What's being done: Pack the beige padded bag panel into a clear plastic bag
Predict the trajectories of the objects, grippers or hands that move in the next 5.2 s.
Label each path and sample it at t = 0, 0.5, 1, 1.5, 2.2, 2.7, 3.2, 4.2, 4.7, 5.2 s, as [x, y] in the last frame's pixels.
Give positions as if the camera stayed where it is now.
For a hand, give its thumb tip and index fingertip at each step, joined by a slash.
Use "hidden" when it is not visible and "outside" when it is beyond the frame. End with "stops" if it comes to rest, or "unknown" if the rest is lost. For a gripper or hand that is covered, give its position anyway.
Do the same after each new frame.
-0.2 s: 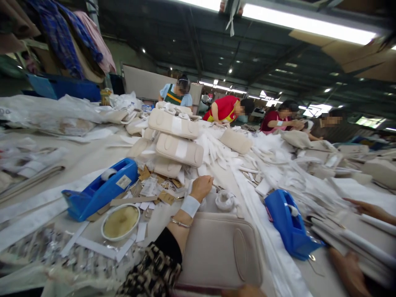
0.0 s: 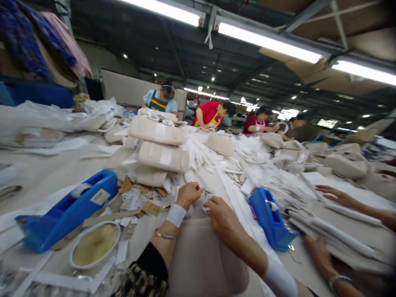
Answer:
translucent white wrapping strip: hidden hidden hidden hidden hidden [198, 189] [186, 223] [200, 261] [194, 286] outside
left hand: [203, 188]/[199, 193] [204, 182]/[199, 186] [200, 184]/[201, 188] [202, 198]/[202, 200] [198, 191]/[199, 190] [195, 175]/[193, 177] [195, 175]/[200, 182] [210, 185]/[208, 191] [194, 261]/[211, 251] [202, 272]/[211, 259]
right hand: [208, 215]/[201, 213] [200, 196]/[199, 190] [202, 191]/[201, 191] [214, 214]/[203, 218] [206, 206]/[203, 202] [211, 206]/[198, 195] [196, 230]/[191, 239] [212, 272]/[197, 275] [210, 278]/[199, 282] outside

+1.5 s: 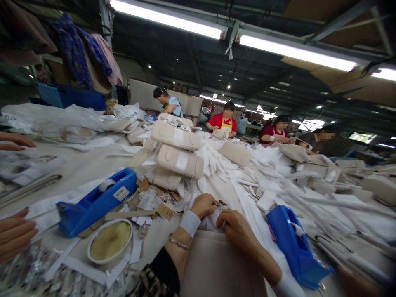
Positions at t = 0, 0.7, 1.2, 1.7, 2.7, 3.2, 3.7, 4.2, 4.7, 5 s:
translucent white wrapping strip: hidden hidden [213, 198] [202, 233] [212, 277] outside outside outside outside outside
left hand: [216, 208]/[215, 209] [212, 199]/[214, 199] [211, 183]/[208, 184] [212, 182]/[216, 190] [226, 195]/[223, 201] [208, 276]/[226, 268] [216, 291]/[226, 278] outside/[227, 271] [219, 296]/[228, 268] [221, 295]/[228, 268]
right hand: [229, 227]/[218, 229] [221, 216]/[217, 212] [226, 217]/[213, 203] [212, 242]/[206, 251] [226, 293]/[210, 293] outside outside outside outside outside

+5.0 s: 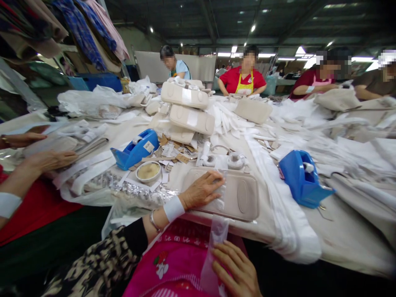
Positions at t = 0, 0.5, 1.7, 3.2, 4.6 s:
translucent white wrapping strip: [218, 221] [214, 223] [218, 181] [222, 188] [221, 175]
left hand: [221, 196]/[227, 184] [220, 197]/[226, 188] [214, 187]/[219, 171] [220, 192]/[224, 181] [217, 187]/[224, 179]
right hand: [221, 273]/[212, 268] [210, 290]/[203, 285] [224, 164]/[223, 167] [220, 166]/[220, 171] [332, 170]/[335, 170]

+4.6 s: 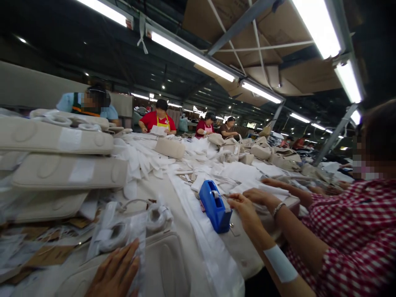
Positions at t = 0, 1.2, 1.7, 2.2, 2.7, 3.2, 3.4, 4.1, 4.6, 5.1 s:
translucent white wrapping strip: [137, 256] [135, 279] [135, 287] [136, 287] [137, 282] [136, 280] [137, 273] [138, 256] [139, 274] [137, 285]
left hand: [132, 285]/[142, 261] outside/[140, 270] outside/[140, 270] outside/[142, 268] outside/[142, 270] [127, 296]/[142, 264] [125, 294]/[141, 264] [124, 274]/[134, 266] [132, 290]/[142, 263] outside/[140, 269]
right hand: [227, 200]/[229, 199] [149, 228]/[149, 236] [137, 225]/[137, 226] [135, 225]/[133, 227] [142, 211]/[143, 203] [131, 230]/[135, 215] [173, 198]/[172, 187] [224, 197]/[224, 199] [232, 224]/[231, 226] [214, 227]/[213, 238]

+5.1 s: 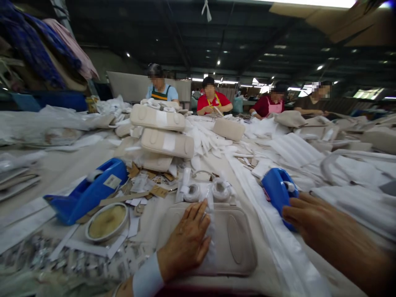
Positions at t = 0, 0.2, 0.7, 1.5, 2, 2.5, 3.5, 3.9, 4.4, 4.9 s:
left hand: [205, 238]/[212, 221] [206, 240]/[211, 221] [210, 240]/[213, 221] [212, 241]/[213, 224] [211, 242]/[214, 226] [212, 243]/[213, 225] [214, 246]/[210, 228] [210, 242]/[212, 223] [208, 239]/[213, 221] [198, 226]/[212, 212]
right hand: [294, 220]/[292, 231] [223, 202]/[223, 207] [207, 192]/[204, 193] [206, 188]/[203, 189] [202, 190]/[199, 181] [203, 180]/[203, 177] [208, 193]/[202, 192] [236, 215]/[228, 201] [257, 242]/[249, 228] [250, 247]/[244, 224]

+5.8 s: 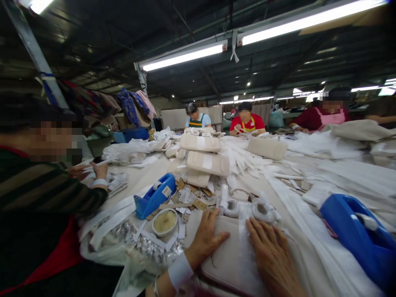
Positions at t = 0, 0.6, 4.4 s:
beige padded bag panel: [241, 254] [251, 251] [242, 216]
left hand: [227, 234]/[220, 210] [248, 209]/[261, 204] [289, 227]/[280, 225]
right hand: [263, 244]/[246, 223] [269, 251]/[251, 225] [271, 187]/[271, 186]

